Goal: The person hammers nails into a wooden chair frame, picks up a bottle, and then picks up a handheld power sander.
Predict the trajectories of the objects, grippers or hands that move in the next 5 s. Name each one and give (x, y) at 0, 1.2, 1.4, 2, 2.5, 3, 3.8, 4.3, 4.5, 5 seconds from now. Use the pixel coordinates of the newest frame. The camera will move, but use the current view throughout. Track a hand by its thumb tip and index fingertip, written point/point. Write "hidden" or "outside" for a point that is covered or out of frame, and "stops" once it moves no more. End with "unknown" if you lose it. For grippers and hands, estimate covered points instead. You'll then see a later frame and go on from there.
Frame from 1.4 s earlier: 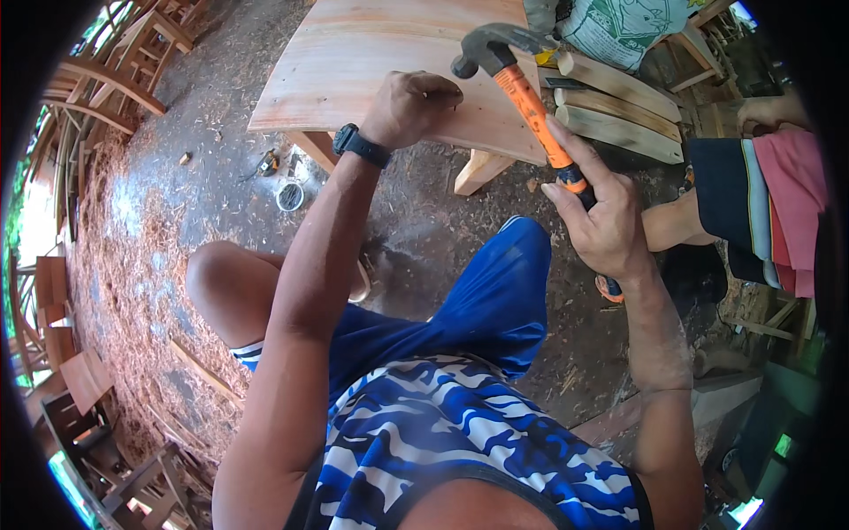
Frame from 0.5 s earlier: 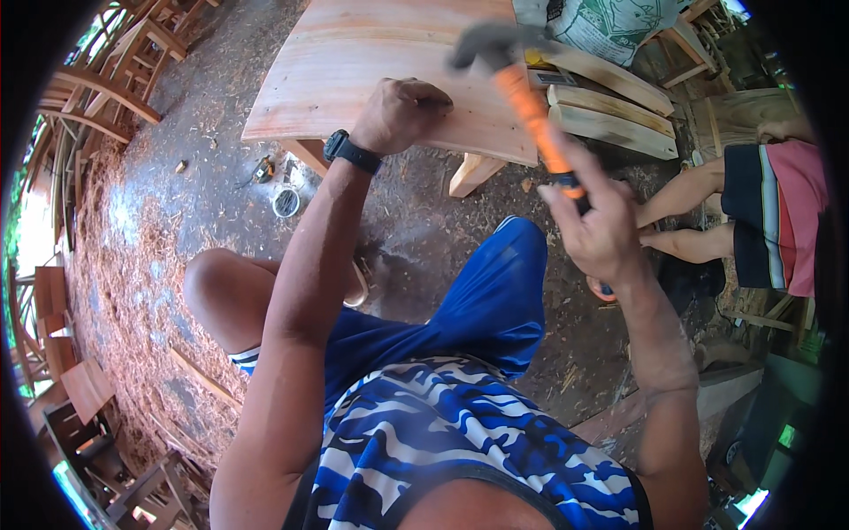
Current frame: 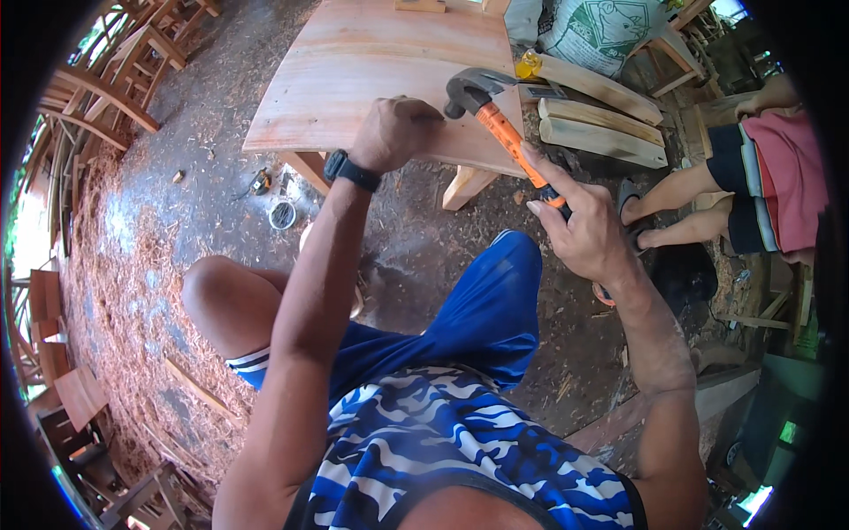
claw hammer with orange and black handle: (517, 154) (516, 141) (641, 144) (513, 168) (515, 150) (608, 119) (536, 111) (575, 110) (510, 156) (589, 281)
left hand: (437, 123)/(435, 114) (424, 159)/(432, 127) (415, 160)/(422, 124) (425, 161)/(434, 127) (426, 160)/(432, 126) (420, 158)/(424, 123) (422, 161)/(427, 123) (421, 161)/(428, 126) (425, 165)/(434, 131) (296, 182)/(298, 177)
right hand: (541, 203)/(530, 144) (533, 204)/(531, 140) (583, 210)/(629, 149) (530, 223)/(530, 161) (532, 216)/(537, 143) (562, 190)/(587, 117) (544, 185)/(552, 107) (558, 173)/(586, 98) (535, 203)/(520, 138) (578, 273)/(585, 273)

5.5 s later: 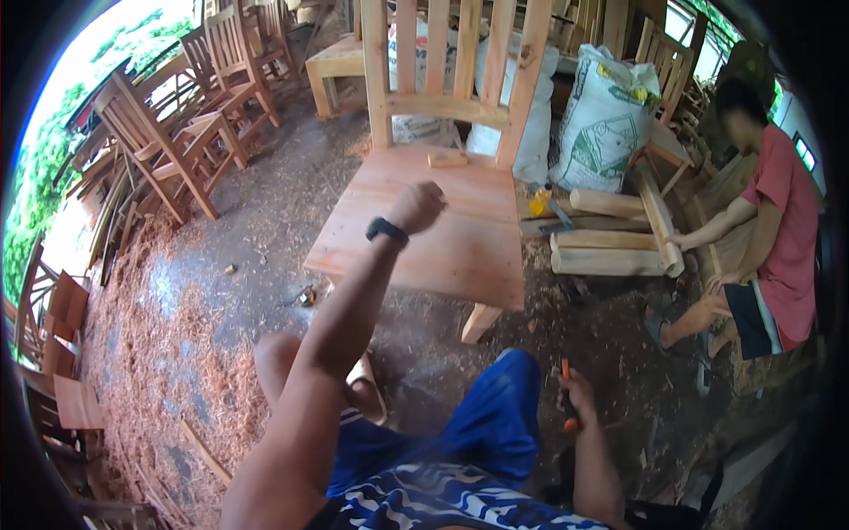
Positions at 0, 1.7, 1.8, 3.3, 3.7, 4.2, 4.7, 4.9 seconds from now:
claw hammer with orange and black handle: (566, 384) hidden hidden hidden (621, 197) (533, 182) (517, 207) (502, 198)
small wooden block: (447, 160) (282, 352) (282, 352) (285, 350) (285, 350) hidden hidden hidden
small steel nail: hidden hidden hidden hidden hidden (458, 146) (488, 157) (485, 154)
left hand: (443, 206)/(438, 201) (285, 358)/(279, 360) (286, 352)/(280, 353) (312, 317)/(315, 312) (268, 223)/(273, 223) (453, 148)/(455, 141) (482, 154)/(483, 153) (482, 155)/(484, 154)
right hand: (558, 377)/(561, 373) (597, 413)/(593, 401) (600, 415)/(597, 404) (654, 333)/(653, 324) (610, 230)/(615, 230) (512, 201)/(516, 202) (498, 231)/(511, 233) (484, 213)/(500, 209)

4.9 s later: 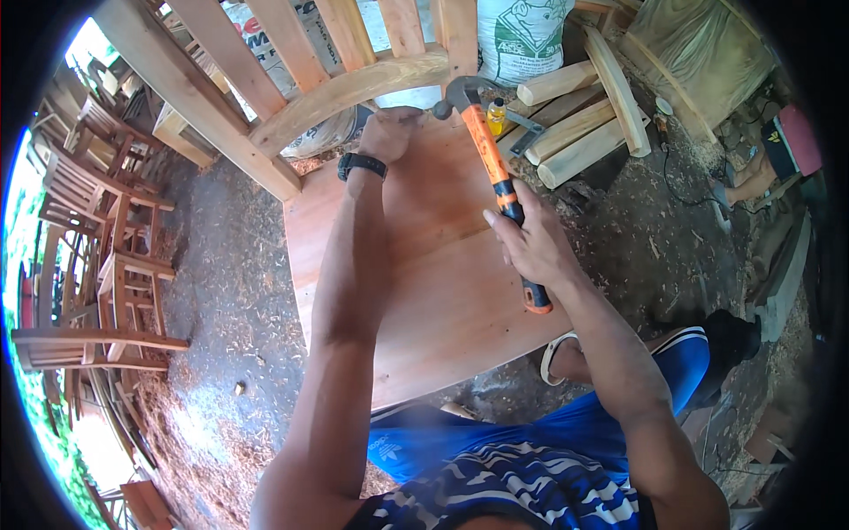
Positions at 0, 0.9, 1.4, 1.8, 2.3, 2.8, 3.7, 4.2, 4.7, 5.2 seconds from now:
claw hammer with orange and black handle: (499, 179) (473, 168) (473, 172) (466, 162) (509, 132) (496, 109) (492, 104) (485, 117) (483, 107) (492, 89)
small steel nail: (422, 113) (425, 117) (428, 118) (420, 119) (425, 123) (417, 129) stops
left hand: (420, 117)/(419, 114) (425, 119)/(420, 115) (420, 121)/(422, 117) (415, 122)/(420, 117) (422, 124)/(419, 118) (411, 129)/(417, 125) (414, 131)/(416, 126) (406, 135)/(412, 129) (402, 141)/(412, 134) (397, 127)/(397, 125)
right hand: (490, 217)/(502, 194) (471, 199)/(484, 142) (469, 205)/(481, 149) (470, 201)/(485, 140) (522, 167)/(530, 150) (519, 141)/(524, 128) (522, 133)/(525, 117) (520, 136)/(530, 127) (520, 134)/(531, 122) (526, 123)/(536, 115)

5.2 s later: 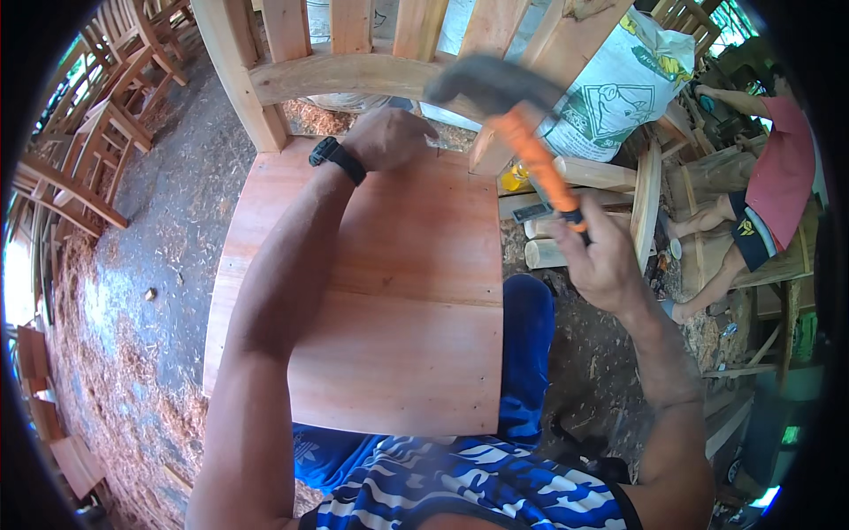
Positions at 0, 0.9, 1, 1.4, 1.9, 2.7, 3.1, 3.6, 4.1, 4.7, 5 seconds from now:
claw hammer with orange and black handle: (544, 167) (516, 168) (598, 151) (567, 147) (606, 148) (573, 150) (547, 163) (501, 194) (499, 198) (434, 149) (407, 124)
left hand: (423, 137)/(424, 134) (414, 143)/(405, 143) (412, 143)/(403, 144) (409, 140)/(400, 145) (414, 140)/(404, 142) (418, 136)/(407, 140) (420, 138)/(408, 140) (376, 120)/(396, 115) (316, 127)/(316, 120) (325, 119)/(324, 115) (326, 123)/(326, 116)
right hand: (554, 225)/(569, 220) (534, 226)/(552, 221) (550, 219)/(565, 211) (542, 221)/(559, 215) (542, 208)/(554, 203) (535, 213)/(554, 213) (525, 220)/(544, 219) (512, 238)/(530, 240) (509, 238)/(529, 237) (461, 201)/(485, 195) (429, 174)/(460, 168)

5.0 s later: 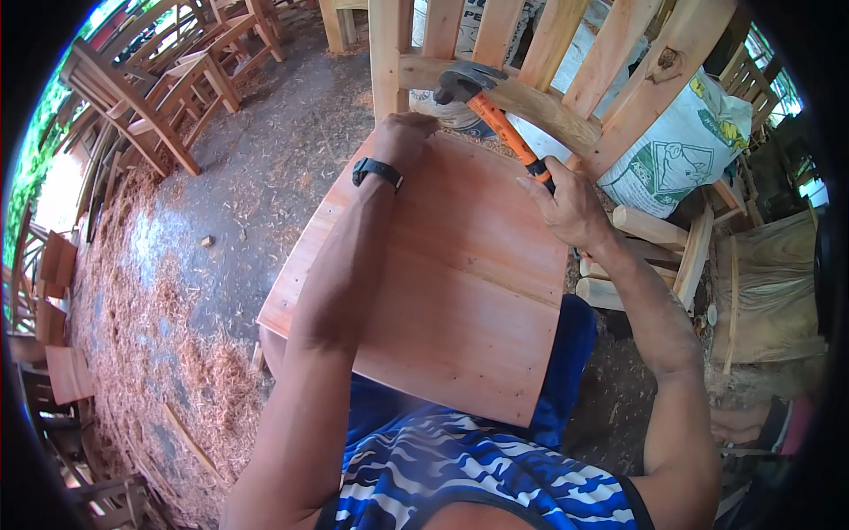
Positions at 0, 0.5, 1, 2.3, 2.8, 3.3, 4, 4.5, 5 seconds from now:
claw hammer with orange and black handle: (512, 139) (499, 138) (495, 153) (498, 157) (487, 151) (483, 141) (596, 103) (594, 100) (567, 99)
left hand: (434, 124)/(434, 119) (437, 131)/(435, 127) (439, 134)/(435, 130) (385, 116)/(377, 104) stops
right hand: (523, 183)/(547, 184) (513, 178)/(534, 178) (514, 187)/(532, 183) (513, 182)/(527, 175) (504, 179)/(519, 172) (500, 173)/(516, 166) (562, 184)/(570, 172) (565, 176)/(570, 172) (554, 181)/(561, 177)

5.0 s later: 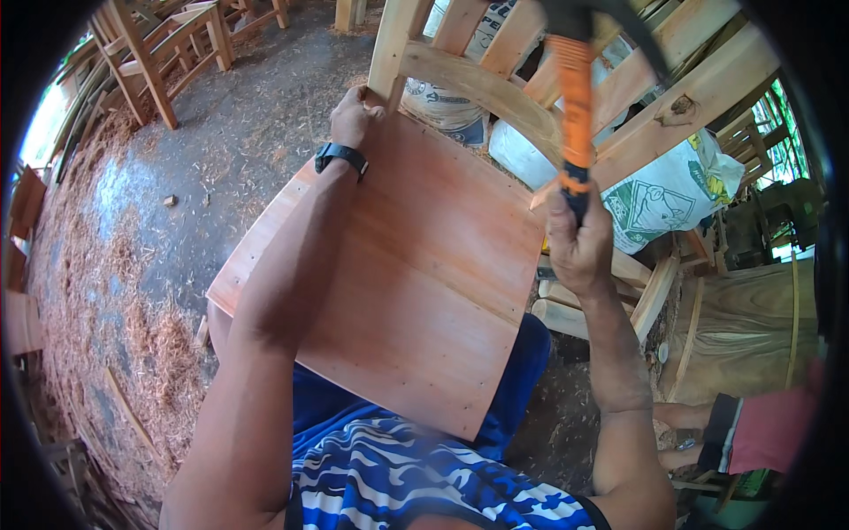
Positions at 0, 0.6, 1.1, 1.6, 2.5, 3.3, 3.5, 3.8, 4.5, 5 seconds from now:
claw hammer with orange and black handle: (576, 125) (513, 143) (485, 157) (484, 152) (503, 253) (568, 249) (563, 238) (544, 222) (503, 254) (476, 323)
left hand: (377, 103)/(373, 89) (379, 105)/(376, 88) (381, 102)/(378, 86) (378, 105)/(374, 87) (453, 162)/(453, 150) (465, 187)/(473, 164) (460, 185)/(461, 150) (466, 180)/(444, 129) (457, 165)/(453, 163) (455, 161)/(457, 161)
right hand: (543, 202)/(550, 199) (519, 197)/(529, 194) (510, 196)/(523, 189) (511, 202)/(525, 195) (497, 294)/(528, 291) (545, 301)/(551, 309) (552, 272)/(562, 284) (541, 258)/(562, 243) (507, 295)/(512, 283) (419, 450)/(425, 426)

